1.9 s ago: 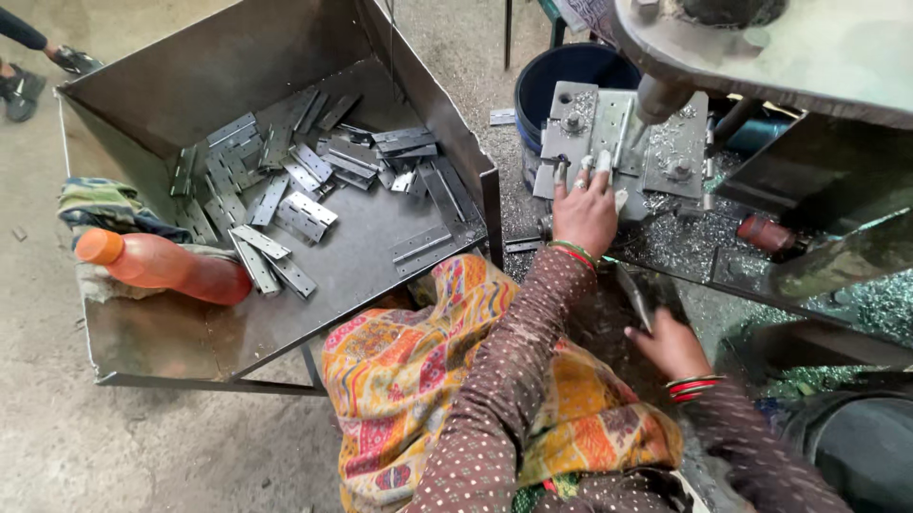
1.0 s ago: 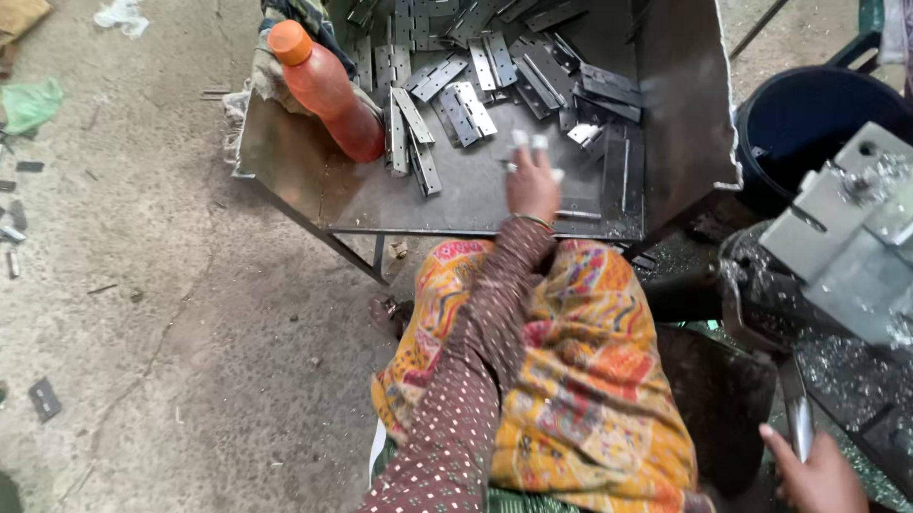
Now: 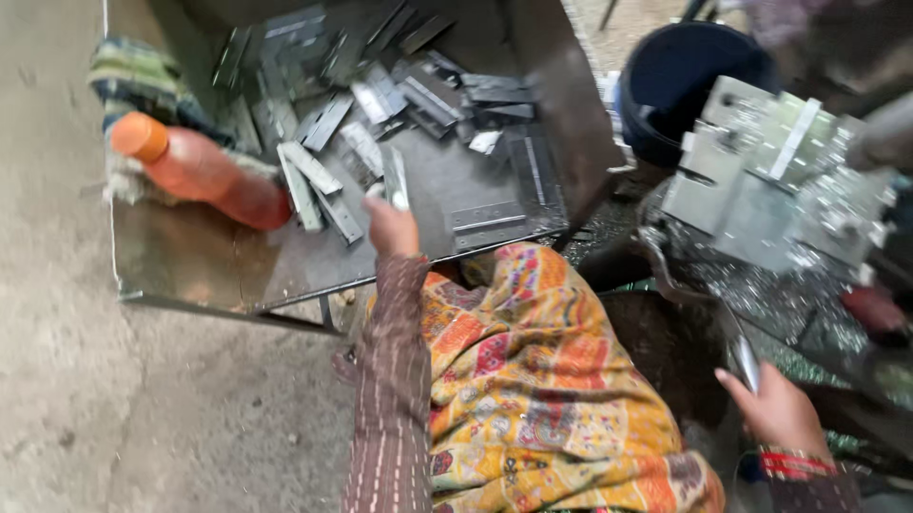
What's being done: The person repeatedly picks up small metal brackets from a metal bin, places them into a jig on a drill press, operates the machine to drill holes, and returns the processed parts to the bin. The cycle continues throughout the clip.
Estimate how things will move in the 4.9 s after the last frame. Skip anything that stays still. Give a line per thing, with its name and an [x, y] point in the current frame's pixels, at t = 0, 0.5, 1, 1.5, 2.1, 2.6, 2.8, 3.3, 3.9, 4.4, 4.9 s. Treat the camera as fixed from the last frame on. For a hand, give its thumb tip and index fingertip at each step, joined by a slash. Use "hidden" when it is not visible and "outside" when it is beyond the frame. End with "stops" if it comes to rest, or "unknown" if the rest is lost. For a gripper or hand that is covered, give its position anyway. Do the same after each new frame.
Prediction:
metal drill press lever: [732, 335] [712, 329] [717, 322] [687, 342] [688, 342] [696, 339] [705, 324] [709, 331] stops
steel hinge: [394, 178] [666, 245] [769, 229] [765, 204] [762, 182] [779, 164] [773, 166] [780, 160] [777, 167] [777, 244] [741, 183]
left hand: [403, 195]/[377, 194] [618, 268]/[610, 246] [731, 288]/[727, 252] [726, 258]/[725, 236] [724, 231]/[722, 214] [737, 219]/[733, 208] [731, 221]/[727, 213] [732, 213]/[732, 203] [745, 221]/[735, 216] [774, 276]/[770, 262] [713, 211]/[708, 170]
right hand: [722, 376]/[749, 392] [700, 361]/[731, 369] [700, 361]/[738, 361] [670, 370]/[695, 373] [673, 370]/[698, 372] [681, 369]/[706, 370] [691, 365]/[723, 369] [692, 365]/[721, 365] [696, 364]/[725, 372] stops

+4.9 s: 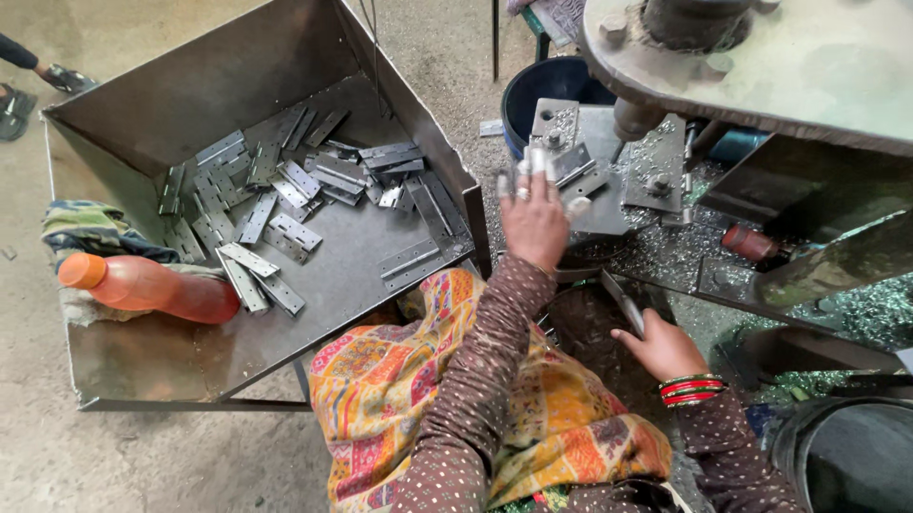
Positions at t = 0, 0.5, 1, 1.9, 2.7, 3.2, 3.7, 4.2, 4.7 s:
metal drill press lever: [621, 299] [625, 301] [620, 301] [617, 314] [639, 296] [643, 292] [648, 281] [628, 299] [622, 301]
steel hinge: [573, 174] [595, 192] [593, 186] [600, 152] [594, 138] [594, 134] [594, 129] stops
steel hinge: [281, 294] [281, 294] [281, 294] [281, 294] [281, 294] [281, 294] [278, 287] [442, 204] [598, 193]
left hand: [565, 201]/[550, 171] [599, 232]/[590, 215] [589, 217]/[585, 203] [596, 207]/[594, 195] [606, 194]/[603, 194] [496, 201]/[489, 183] [277, 297]/[265, 304] [448, 235]/[438, 223] [594, 227]/[589, 201]
right hand: [615, 333]/[647, 332] [623, 334]/[648, 328] [617, 338]/[647, 335] [612, 344]/[639, 341] [629, 333]/[664, 332] [636, 328]/[664, 335] [638, 312]/[669, 315] [623, 332]/[655, 333] [622, 332]/[649, 326]

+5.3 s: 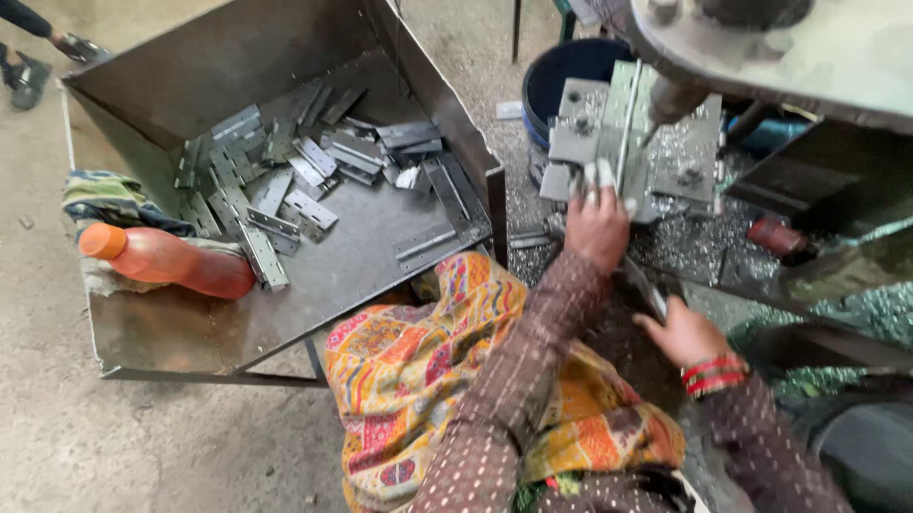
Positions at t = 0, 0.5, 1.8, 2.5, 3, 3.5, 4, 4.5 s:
steel hinge: [622, 160] [628, 143] [631, 138] [627, 118] [628, 121] [628, 117] [628, 130] [665, 195]
left hand: [619, 206]/[610, 191] [620, 190]/[615, 178] [619, 184]/[616, 174] [618, 167]/[611, 168] [616, 168]/[611, 170] [624, 165]/[613, 165] [623, 193]/[618, 182] [664, 219]/[655, 208]

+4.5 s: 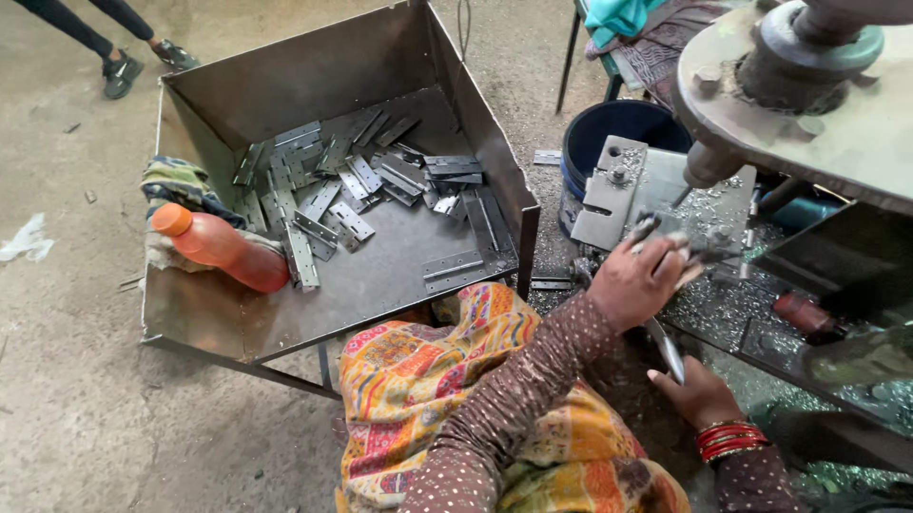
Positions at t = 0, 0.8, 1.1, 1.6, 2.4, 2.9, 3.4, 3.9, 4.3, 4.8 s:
metal drill press lever: [662, 342] [665, 345] [650, 362] [655, 357] [655, 349] [650, 359] [650, 360] [653, 360] [666, 357] [682, 343]
steel hinge: [692, 252] [656, 236] [657, 223] [659, 207] [657, 210] [655, 210] [665, 192] [668, 172] stops
left hand: [689, 275]/[681, 263] [659, 263]/[646, 238] [659, 245]/[649, 226] [652, 238]/[646, 226] [642, 247]/[635, 242] [640, 255]/[635, 244] [647, 247]/[645, 239] [652, 233]/[649, 230] [645, 244]/[646, 233] [498, 224]/[463, 211]
right hand: [652, 374]/[679, 379] [654, 375]/[687, 377] [640, 385]/[664, 385] [646, 387]/[671, 382] [644, 382]/[673, 383] [637, 387]/[666, 384] [636, 387]/[665, 381] [640, 386]/[666, 384] [644, 386]/[666, 383] [676, 383]/[702, 390]

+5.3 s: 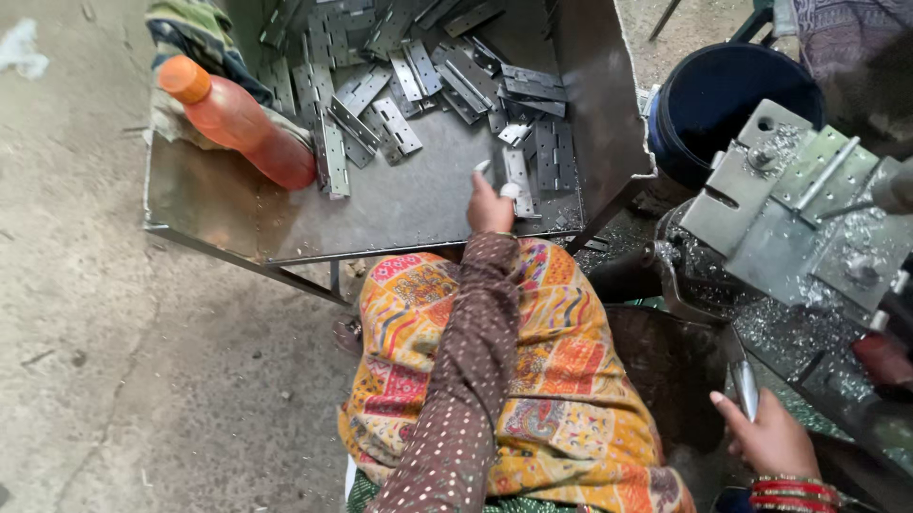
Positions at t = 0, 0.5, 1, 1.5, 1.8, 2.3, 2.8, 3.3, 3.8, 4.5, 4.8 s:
metal drill press lever: [736, 362] [717, 354] [717, 354] [698, 357] [691, 364] [691, 368] [691, 364] [698, 362] [690, 364] [693, 363] [719, 357]
steel hinge: [518, 182] [729, 186] [784, 238] [788, 235] [788, 234] [788, 206] [792, 211] [809, 189] [814, 196] [826, 174] [789, 251]
left hand: [513, 184]/[482, 163] [689, 219]/[677, 175] [753, 277]/[744, 246] [750, 268]/[751, 240] [746, 267]/[749, 239] [755, 246]/[752, 226] [748, 254]/[750, 233] [763, 239]/[760, 225] [759, 245]/[757, 230] [768, 225]/[762, 219] [743, 292]/[750, 263]
right hand: [716, 397]/[736, 408] [699, 384]/[731, 394] [699, 386]/[728, 393] [676, 388]/[708, 392] [671, 384]/[702, 386] [675, 388]/[704, 392] [672, 388]/[703, 391] [679, 387]/[703, 394] [671, 388]/[698, 397] [672, 386]/[700, 395] [696, 383]/[728, 393]

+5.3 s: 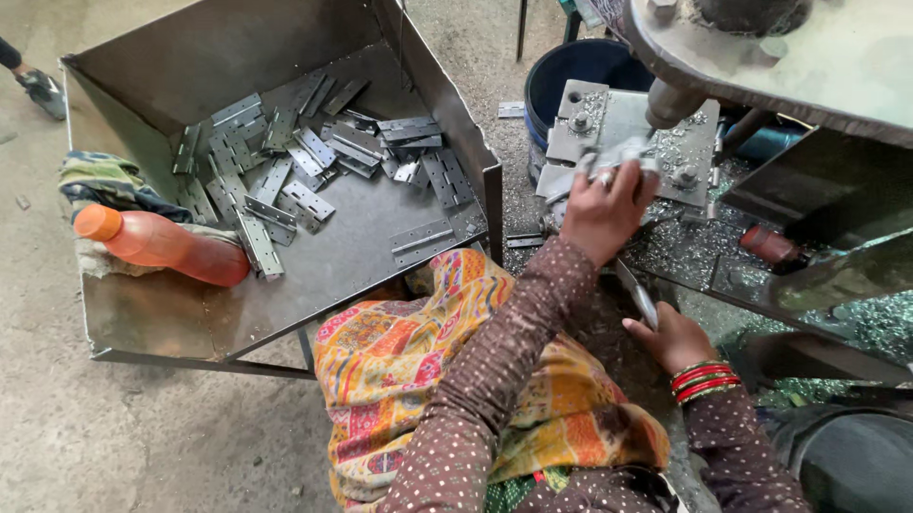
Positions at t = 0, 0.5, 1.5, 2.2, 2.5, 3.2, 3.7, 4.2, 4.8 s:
metal drill press lever: [633, 291] [637, 294] [627, 309] [638, 290] [627, 307] [639, 303] [651, 287] [667, 286] [662, 274]
steel hinge: [622, 161] [620, 186] [622, 172] [626, 146] [629, 136] [630, 124] stops
steel hinge: [422, 241] [422, 241] [422, 241] [422, 241] [422, 241] [422, 241] [394, 222] [392, 240] [408, 239]
left hand: [630, 200]/[637, 177] [610, 224]/[605, 190] [610, 208]/[607, 188] [616, 194]/[613, 178] [618, 197]/[617, 180] [542, 206]/[540, 186] [393, 227]/[389, 222] [385, 218]/[364, 202] [404, 219]/[386, 204]
right hand: [627, 322]/[657, 325] [629, 322]/[659, 322] [612, 337]/[644, 327] [628, 325]/[662, 325] [614, 332]/[641, 331] [624, 332]/[643, 324] [650, 332]/[674, 342] [660, 331]/[678, 336] [659, 325]/[672, 321]

